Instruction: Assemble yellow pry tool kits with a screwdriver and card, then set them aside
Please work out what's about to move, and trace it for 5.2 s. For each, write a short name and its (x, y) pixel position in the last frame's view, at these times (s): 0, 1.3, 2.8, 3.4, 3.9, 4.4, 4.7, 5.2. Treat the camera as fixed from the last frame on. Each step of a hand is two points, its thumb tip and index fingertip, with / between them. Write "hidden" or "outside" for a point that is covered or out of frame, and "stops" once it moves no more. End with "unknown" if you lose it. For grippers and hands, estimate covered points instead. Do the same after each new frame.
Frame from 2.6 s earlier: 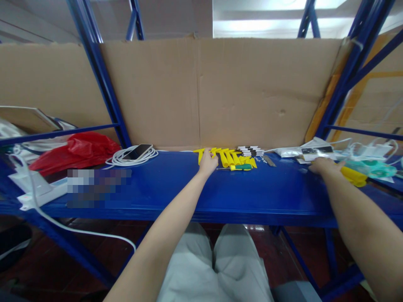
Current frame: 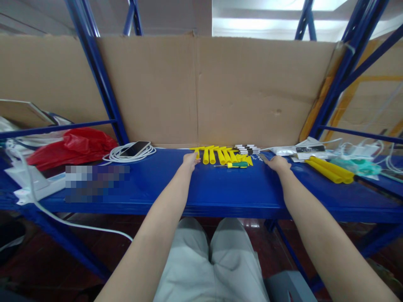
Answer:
yellow T-shaped scraper handle: (197, 155) (194, 140) (206, 163) stops
silver metal blade: (265, 159) hidden (229, 149) (227, 151) (227, 151) (227, 151) (225, 153) (228, 151)
left hand: (198, 153)/(197, 151) (203, 145)/(201, 146) (218, 159)/(216, 159) (219, 157)/(218, 157) stops

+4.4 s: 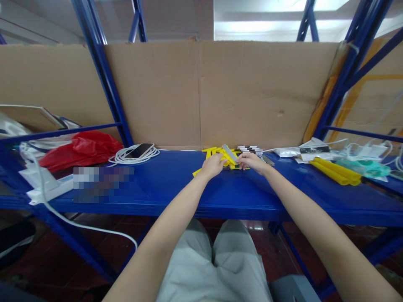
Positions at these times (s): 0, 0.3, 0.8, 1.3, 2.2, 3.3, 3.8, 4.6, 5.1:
silver metal blade: (230, 153) (228, 155) (231, 153) (231, 153) (234, 159) stops
small yellow clamp plate: hidden hidden hidden hidden hidden hidden (244, 158) (247, 149) (247, 151)
left hand: (224, 160)/(223, 158) (225, 160)/(224, 158) (224, 160)/(223, 158) (224, 160)/(228, 152) (227, 165)/(232, 158) stops
right hand: (234, 162)/(238, 162) (234, 161)/(238, 162) (233, 160)/(238, 162) (233, 161)/(236, 163) (239, 159)/(240, 162) (248, 160)/(242, 157) (243, 162)/(239, 161) (246, 148)/(243, 149) (245, 152)/(242, 148)

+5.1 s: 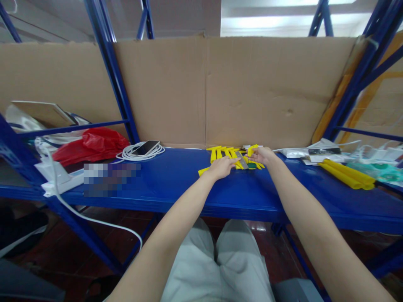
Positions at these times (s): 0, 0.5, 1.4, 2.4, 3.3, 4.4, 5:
small yellow clamp plate: (253, 150) (245, 148) (237, 155) (236, 158) (233, 151) (238, 160) (239, 163)
left hand: (234, 165)/(240, 158) (233, 164)/(238, 158) (230, 162)/(230, 150) (230, 162)/(234, 156) (228, 158)/(231, 150) (232, 163)/(238, 156) (234, 165)/(239, 159)
right hand: (250, 151)/(248, 147) (245, 149)/(245, 148) (234, 152)/(240, 156) (236, 156)/(238, 153) (229, 155)/(237, 158) (267, 161)/(263, 160) (266, 162)/(263, 160)

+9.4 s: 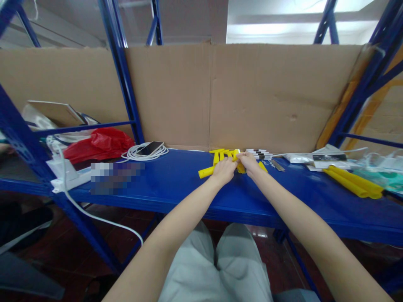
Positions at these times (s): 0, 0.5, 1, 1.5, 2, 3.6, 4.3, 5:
yellow T-shaped scraper handle: (220, 169) (217, 165) (218, 166) (218, 166) (224, 155) (220, 177) stops
small yellow clamp plate: (241, 166) (234, 156) (236, 158) (235, 157) (232, 147) (227, 156) stops
left hand: (230, 166)/(239, 160) (230, 162)/(235, 154) (231, 163)/(234, 152) (228, 163)/(232, 151) (226, 156)/(229, 143) (231, 165)/(232, 162) (234, 163)/(234, 160) (232, 164)/(234, 159)

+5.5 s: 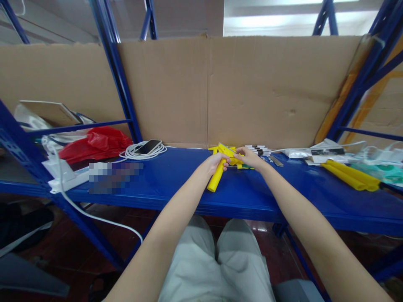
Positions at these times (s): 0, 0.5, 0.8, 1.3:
right hand: (234, 154)/(233, 152) (251, 169)/(251, 164) stops

